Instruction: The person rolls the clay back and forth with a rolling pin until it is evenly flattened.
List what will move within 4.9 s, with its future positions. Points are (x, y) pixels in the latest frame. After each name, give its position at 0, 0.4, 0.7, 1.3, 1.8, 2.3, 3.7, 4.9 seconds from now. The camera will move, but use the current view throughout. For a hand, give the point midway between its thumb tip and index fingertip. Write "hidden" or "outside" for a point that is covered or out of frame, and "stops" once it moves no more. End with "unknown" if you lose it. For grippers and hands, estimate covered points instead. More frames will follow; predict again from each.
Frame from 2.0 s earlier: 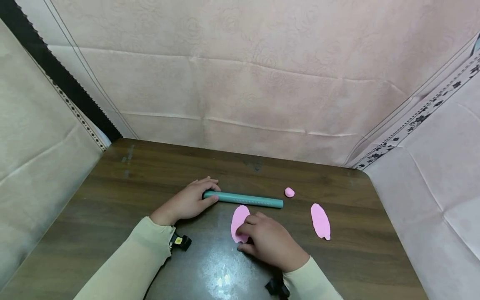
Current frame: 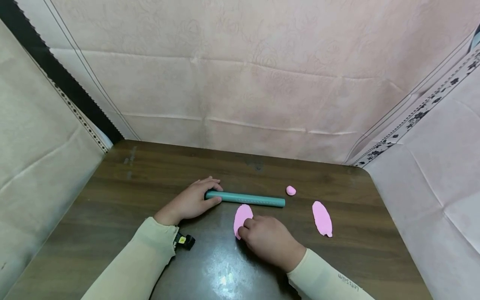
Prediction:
flat pink clay oval: (242, 221) (243, 214) (254, 201) (308, 198) (301, 218) (301, 223) stops
pink clay piece: (291, 191) (291, 191) (291, 191) (291, 191) (291, 191) (291, 191) (236, 221) (238, 219)
right hand: (243, 235) (249, 221) (257, 203) (312, 199) (308, 228) (302, 221) (231, 221) (257, 202)

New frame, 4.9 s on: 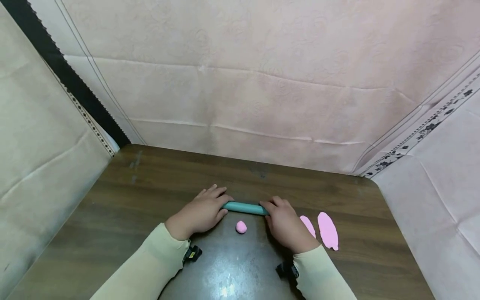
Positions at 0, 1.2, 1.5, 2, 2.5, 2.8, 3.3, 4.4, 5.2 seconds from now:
teal rolling pin: (245, 208) (239, 222) (238, 226) (238, 235) (237, 244) (238, 246) (238, 233) stops
pink clay piece: (241, 227) (239, 229) (239, 227) (239, 231) (239, 236) (238, 239) (239, 229) stops
left hand: (229, 207) (228, 218) (231, 225) (231, 238) (230, 249) (230, 253) (234, 227) (235, 220) (235, 226)
right hand: (261, 210) (246, 222) (245, 227) (244, 238) (244, 250) (243, 253) (243, 227) (241, 220) (241, 226)

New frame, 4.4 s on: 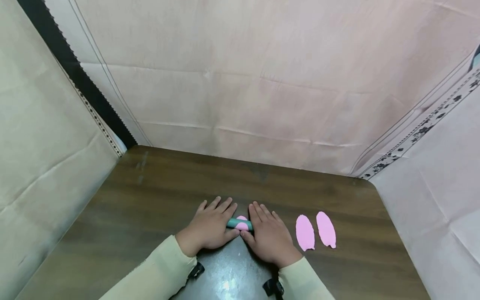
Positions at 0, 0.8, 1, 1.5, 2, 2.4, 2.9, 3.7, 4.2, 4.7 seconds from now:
teal rolling pin: (241, 224) (240, 226) (241, 230) (240, 236) (241, 243) (241, 243) (241, 235) (242, 233) stops
pink clay piece: (241, 224) (242, 224) (242, 226) (241, 232) (239, 245) (239, 245) (242, 231) (243, 229) stops
left hand: (237, 218) (237, 223) (236, 228) (235, 234) unknown
right hand: (243, 218) (243, 224) (243, 229) (243, 239) (242, 254) (242, 255) (242, 238) unknown

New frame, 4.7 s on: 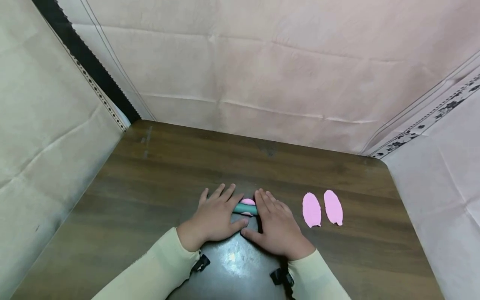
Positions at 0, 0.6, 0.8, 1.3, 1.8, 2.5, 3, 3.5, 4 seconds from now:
teal rolling pin: (247, 209) (250, 199) (249, 197) (249, 199) (249, 202) (250, 206) (249, 213) (249, 220) (248, 227)
left hand: (244, 206) (248, 186) (248, 180) (246, 180) (246, 196) (246, 200) (246, 204) stops
right hand: (247, 210) (247, 197) stops

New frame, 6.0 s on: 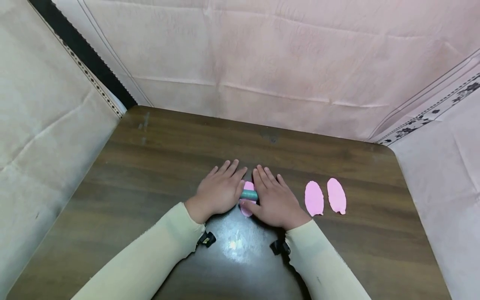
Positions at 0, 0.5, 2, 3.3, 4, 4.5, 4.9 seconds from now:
teal rolling pin: (249, 195) (247, 187) (245, 187) (244, 216) (244, 197) (243, 186) (244, 180)
left hand: (245, 176) (245, 162) (241, 158) (239, 212) (241, 171) (239, 150) (237, 140)
right hand: (245, 186) (249, 166) unknown

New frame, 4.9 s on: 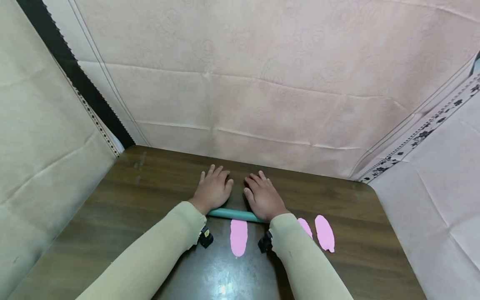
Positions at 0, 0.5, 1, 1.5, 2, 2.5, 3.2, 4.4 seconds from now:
teal rolling pin: (237, 215) (237, 216) (237, 226) (236, 242) (236, 252) (236, 251) (235, 224) (238, 216)
left hand: (230, 176) (230, 178) (232, 197) (233, 219) (233, 242) (232, 241) (232, 192) (231, 206)
right hand: (243, 184) (243, 185) (242, 198) (239, 220) (238, 242) (238, 239) (240, 194) (241, 195)

